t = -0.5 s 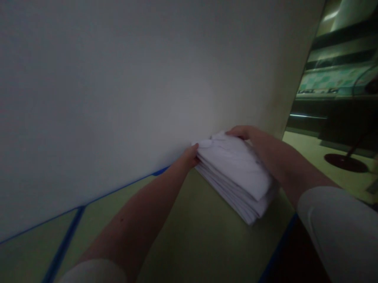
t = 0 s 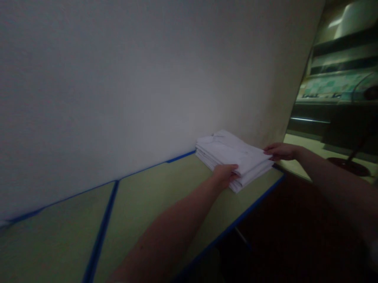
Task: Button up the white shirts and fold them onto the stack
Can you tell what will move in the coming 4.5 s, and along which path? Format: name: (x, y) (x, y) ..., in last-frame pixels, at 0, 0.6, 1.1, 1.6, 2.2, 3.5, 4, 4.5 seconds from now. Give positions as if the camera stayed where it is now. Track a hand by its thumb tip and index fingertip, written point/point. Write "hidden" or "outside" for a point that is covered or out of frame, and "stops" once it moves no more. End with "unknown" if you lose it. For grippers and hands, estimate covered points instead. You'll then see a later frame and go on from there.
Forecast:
folded white shirt: (235, 152) (229, 165) stops
left hand: (238, 165)/(234, 165) (205, 206)/(201, 203) outside unknown
right hand: (265, 153)/(264, 153) (238, 152)/(240, 153) (157, 212)/(163, 210) (145, 217)/(153, 216) outside/(19, 259) unknown

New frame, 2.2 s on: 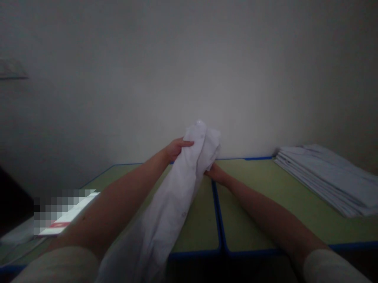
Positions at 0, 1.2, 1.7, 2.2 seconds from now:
white long-sleeved shirt: (170, 203) hidden hidden (220, 197)

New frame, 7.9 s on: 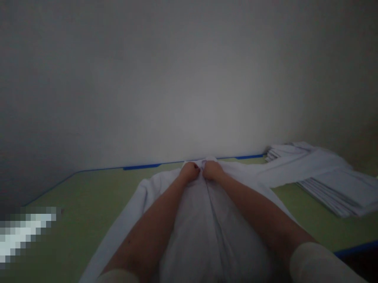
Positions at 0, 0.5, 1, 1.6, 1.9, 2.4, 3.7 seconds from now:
white long-sleeved shirt: (207, 226) (210, 219) (211, 212) (213, 206) (214, 203) (215, 199) (219, 189)
left hand: (199, 170)/(198, 171) (202, 163)/(200, 165) (205, 160)/(202, 160) (207, 154)/(204, 156) (208, 152)/(205, 153) (210, 150)/(207, 151) (211, 145)/(210, 144)
right hand: (204, 172)/(206, 169) (211, 163)/(209, 163) (212, 153)/(210, 159) (214, 154)/(210, 151) (209, 151)/(210, 152) (211, 147)/(208, 148) (213, 143)/(212, 144)

